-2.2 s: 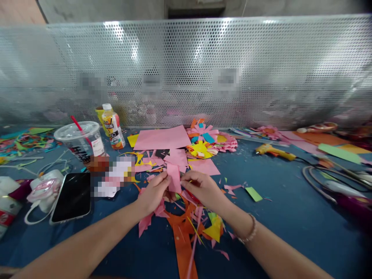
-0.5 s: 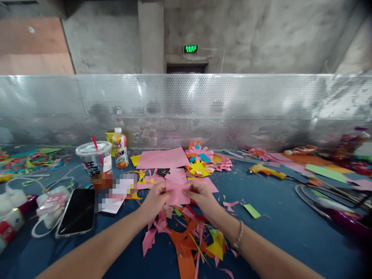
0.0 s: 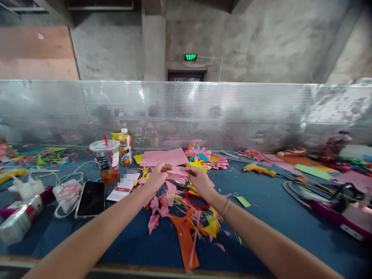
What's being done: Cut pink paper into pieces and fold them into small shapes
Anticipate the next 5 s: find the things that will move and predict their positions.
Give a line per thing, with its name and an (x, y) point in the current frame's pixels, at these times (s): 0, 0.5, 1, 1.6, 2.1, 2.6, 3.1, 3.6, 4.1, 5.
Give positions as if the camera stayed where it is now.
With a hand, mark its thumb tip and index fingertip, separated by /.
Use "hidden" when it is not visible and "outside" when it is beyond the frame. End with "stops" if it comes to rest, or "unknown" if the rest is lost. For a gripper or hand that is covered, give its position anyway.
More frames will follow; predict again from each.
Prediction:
small pink paper piece: (177, 173) (174, 178) (173, 181) (175, 181) (176, 182) (180, 190) (180, 189) (181, 183) (179, 186) (178, 187)
left hand: (169, 174)/(173, 167) (171, 177)/(168, 168) (172, 177)/(167, 172) (175, 181)/(168, 171) (175, 182)/(170, 171) (176, 185)/(175, 175) (176, 188)/(177, 177) (177, 182)/(176, 180) (179, 184)/(177, 181) (177, 182)/(176, 185)
right hand: (186, 174)/(180, 170) (184, 180)/(176, 177) (179, 184)/(176, 178) (178, 185)/(177, 182) (178, 187)/(177, 181) (178, 188)/(180, 186) (177, 189)/(179, 185) (179, 181)/(180, 182) (179, 183)/(181, 173) (179, 180)/(180, 180)

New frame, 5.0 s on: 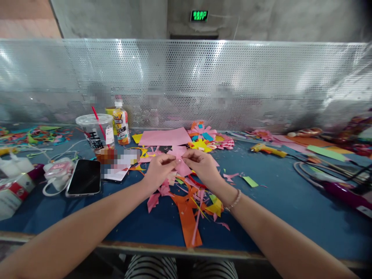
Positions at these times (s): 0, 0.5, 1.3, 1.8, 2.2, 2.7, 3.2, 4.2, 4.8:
small pink paper piece: (181, 166) (182, 166) (177, 158) (180, 156) (179, 156) (182, 158) stops
left hand: (181, 160)/(179, 164) (182, 161)/(181, 164) (173, 151)/(173, 156) (178, 158)/(174, 153) (177, 156)/(174, 155) (179, 159)/(177, 157) (178, 157)/(178, 156) (180, 158)/(180, 154) (180, 159)/(177, 155)
right hand: (183, 159)/(184, 159) (182, 161)/(179, 157) (181, 159)/(184, 159) (192, 160)/(186, 155) (190, 156)/(186, 149) (192, 160)/(187, 155) (184, 160)/(180, 156) stops

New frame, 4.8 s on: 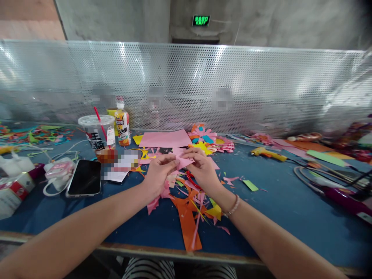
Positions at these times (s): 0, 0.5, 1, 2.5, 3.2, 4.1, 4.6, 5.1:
small pink paper piece: (184, 162) (183, 163) (180, 162) (177, 162) (177, 162) (178, 161) (176, 164) (176, 165)
left hand: (180, 161)/(178, 158) (180, 160)/(178, 157) (178, 158)/(178, 159) (175, 157)/(175, 157) (176, 158)/(177, 158) (181, 164)/(176, 168) (177, 160)/(175, 166) (175, 158)/(176, 162)
right hand: (184, 161)/(181, 159) (186, 164)/(186, 152) (185, 162)/(184, 155) (182, 162)/(181, 154) (183, 158)/(182, 157) (181, 163)/(181, 158) (179, 163)/(176, 159) (183, 162)/(179, 160)

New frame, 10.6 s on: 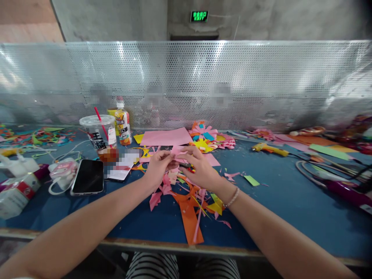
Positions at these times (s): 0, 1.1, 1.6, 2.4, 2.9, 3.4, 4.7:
left hand: (177, 154)/(174, 155) (181, 159)/(178, 158) (182, 160)/(179, 159) (182, 160)/(179, 161) (183, 160)/(181, 162) (184, 162)/(183, 162) (185, 162)/(181, 169)
right hand: (183, 165)/(176, 158) (184, 157)/(185, 157) (184, 156)/(186, 157) (184, 157)/(186, 156) (184, 157)/(185, 155) (183, 156)/(183, 157) (182, 157)/(184, 163)

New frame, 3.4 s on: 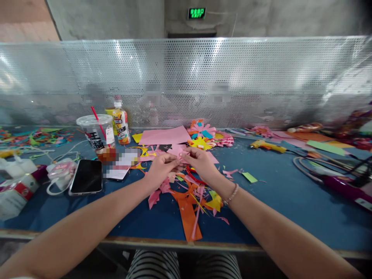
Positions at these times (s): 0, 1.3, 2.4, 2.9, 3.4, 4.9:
left hand: (182, 160)/(181, 160) (182, 160)/(179, 167) (180, 157)/(178, 158) stops

